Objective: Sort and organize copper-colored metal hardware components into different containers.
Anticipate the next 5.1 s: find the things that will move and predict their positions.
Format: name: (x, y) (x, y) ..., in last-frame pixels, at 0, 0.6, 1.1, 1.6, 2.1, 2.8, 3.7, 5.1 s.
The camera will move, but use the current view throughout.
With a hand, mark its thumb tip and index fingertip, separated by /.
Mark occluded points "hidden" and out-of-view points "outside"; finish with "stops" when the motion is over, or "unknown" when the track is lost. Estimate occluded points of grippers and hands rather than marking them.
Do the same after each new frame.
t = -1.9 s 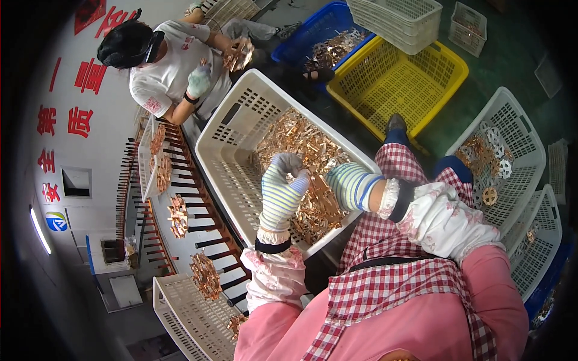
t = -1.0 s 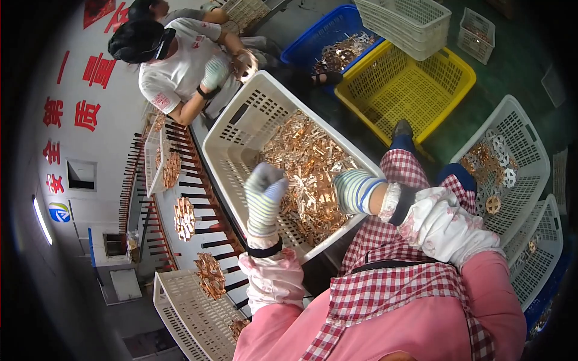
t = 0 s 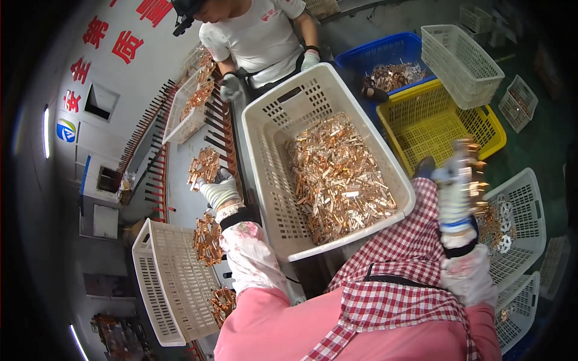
round copper-colored disc with clips: (204, 168) (377, 136) (384, 174) (380, 185) (381, 189) (375, 191) (389, 188) (390, 195)
left hand: (198, 176)/(205, 168) (319, 158)/(328, 149) (337, 168)/(338, 153) (330, 168)/(327, 164) (339, 174)/(334, 172) (340, 167)/(337, 165) (344, 164)/(343, 160) (352, 167)/(346, 164)
right hand: (456, 164)/(449, 152) (388, 165)/(394, 132) (370, 184)/(361, 169) (364, 200)/(363, 186) (362, 199)/(359, 190) (361, 200)/(362, 191) (365, 202)/(365, 196) (360, 204)/(361, 194)

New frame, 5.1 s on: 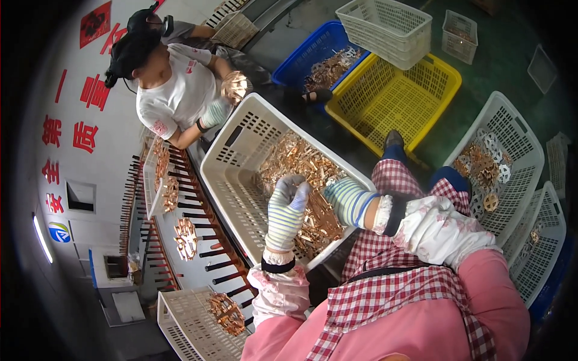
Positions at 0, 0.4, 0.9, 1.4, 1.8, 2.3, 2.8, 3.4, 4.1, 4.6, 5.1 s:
round copper-colored disc with clips: (321, 212) (315, 199) (321, 215) (360, 178) hidden hidden hidden hidden hidden hidden hidden
round copper-colored disc with clips: hidden (159, 187) (159, 187) (159, 187) (180, 231) (176, 182) (307, 197) (313, 203) (315, 203) (312, 207) (309, 211)
left hand: (304, 184)/(299, 183) (287, 189)/(283, 191) (305, 190)/(298, 182) (224, 187)/(229, 183) (186, 238)/(191, 228) (195, 205)/(201, 188) (304, 186)/(297, 171) (306, 193)/(301, 189) (304, 186)/(297, 189) (305, 190)/(302, 181) (314, 190)/(310, 187)
right hand: (332, 212)/(330, 202) (338, 209)/(339, 200) (341, 214)/(332, 199) (359, 178)/(350, 170) (485, 133)/(475, 128) (363, 151)/(359, 128) (344, 212)/(333, 191) (338, 209)/(331, 189) (335, 207)/(331, 201) (335, 210)/(333, 204) (332, 211)/(330, 204)

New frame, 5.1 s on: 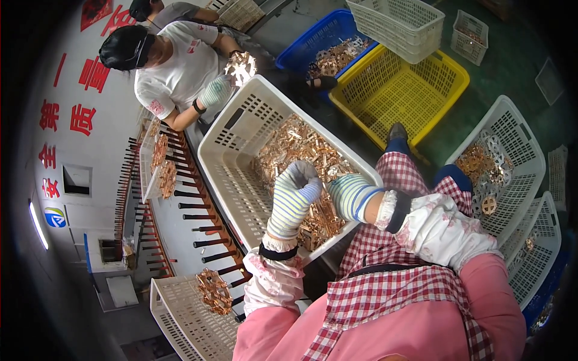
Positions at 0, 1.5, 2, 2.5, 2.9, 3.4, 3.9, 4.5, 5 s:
left hand: (318, 180)/(314, 177) (287, 177)/(285, 182) (316, 185)/(314, 167) (302, 180)/(297, 178) (300, 180)/(295, 178) (306, 177)/(302, 165) (303, 185)/(298, 171) (310, 180)/(307, 173) (325, 179)/(323, 174)
right hand: (334, 203)/(332, 195) (333, 209)/(336, 202) (338, 214)/(340, 206) (338, 208)/(327, 190) (327, 206)/(325, 195) (336, 210)/(330, 197) (335, 206)/(317, 179) (333, 209)/(333, 199) (341, 206)/(344, 197)

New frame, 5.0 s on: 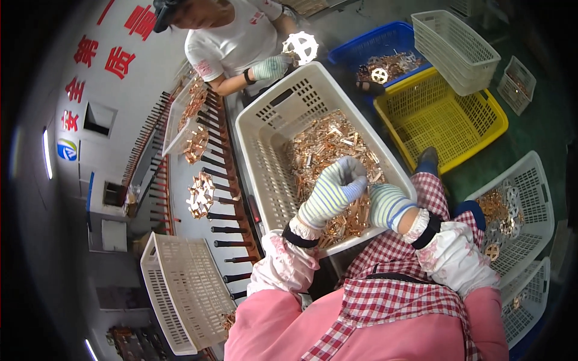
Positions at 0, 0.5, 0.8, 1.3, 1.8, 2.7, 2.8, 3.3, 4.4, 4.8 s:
round copper-colored disc with clips: (350, 208) (355, 210) (357, 203) (478, 174) hidden hidden hidden hidden hidden hidden
round copper-colored disc with clips: (195, 144) (195, 144) (195, 144) (201, 210) (293, 120) (349, 187) (354, 191) (359, 194) stops
left hand: (364, 180)/(363, 175) (369, 190)/(365, 177) (355, 196)/(352, 189) (201, 195)/(213, 183) (272, 160)/(300, 167) (337, 172)/(335, 162) (343, 176)/(340, 162) (339, 177)/(336, 164) (345, 166)/(342, 155) (339, 172)/(338, 167)
right hand: (366, 210)/(371, 203) (370, 207)/(373, 199) (367, 210)/(369, 200) (478, 168)/(467, 151) (469, 164)/(468, 149) (362, 193)/(349, 164) (365, 200)/(358, 178) (359, 209)/(363, 196) (360, 209)/(362, 200) (362, 209)/(362, 193)

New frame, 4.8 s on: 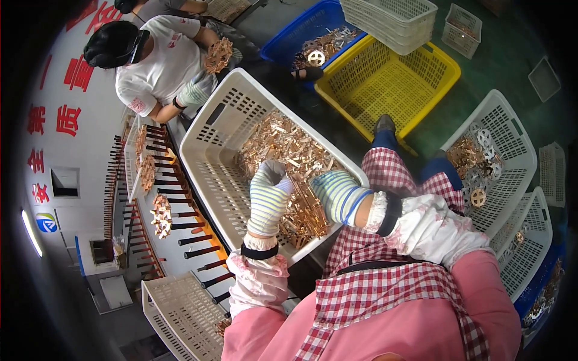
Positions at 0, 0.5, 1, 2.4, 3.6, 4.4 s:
left hand: (285, 177)/(281, 173) (292, 178)/(287, 177) (299, 182)/(293, 180) (288, 179)/(284, 170) (292, 187)/(287, 182) (311, 210)/(309, 195)
right hand: (320, 205)/(316, 189) (322, 202)/(318, 191) (319, 204)/(318, 193) (322, 208)/(312, 187) (324, 207)/(328, 202) (324, 201)/(326, 195)

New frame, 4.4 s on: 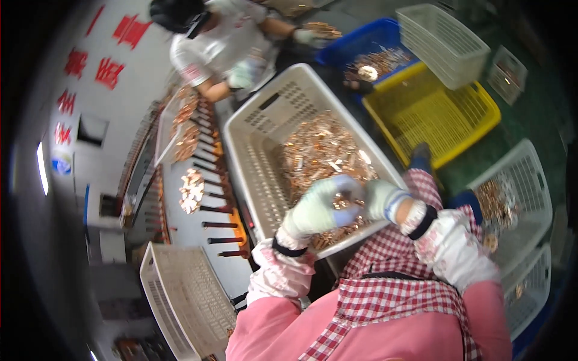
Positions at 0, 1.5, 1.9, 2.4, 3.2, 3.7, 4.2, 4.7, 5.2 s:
round copper-colored disc with clips: (186, 143) (304, 135) (300, 176) (307, 185) (317, 190) (320, 185) (304, 177) (310, 179) (298, 172)
left hand: (355, 210)/(356, 196) (311, 172)/(301, 156) (276, 173)/(296, 152) (272, 193)/(300, 159) (314, 171)/(325, 164) (308, 158)/(326, 156) (299, 173)/(307, 152) (316, 163)/(326, 154) (283, 163)/(313, 149)
right hand: (361, 207)/(364, 202) (343, 143)/(350, 127) (327, 194)/(327, 181) (334, 185)/(341, 171) (343, 170)/(349, 171) (339, 162)/(338, 156) (335, 168)/(341, 163) (324, 175)/(326, 168) (315, 201)/(318, 188)

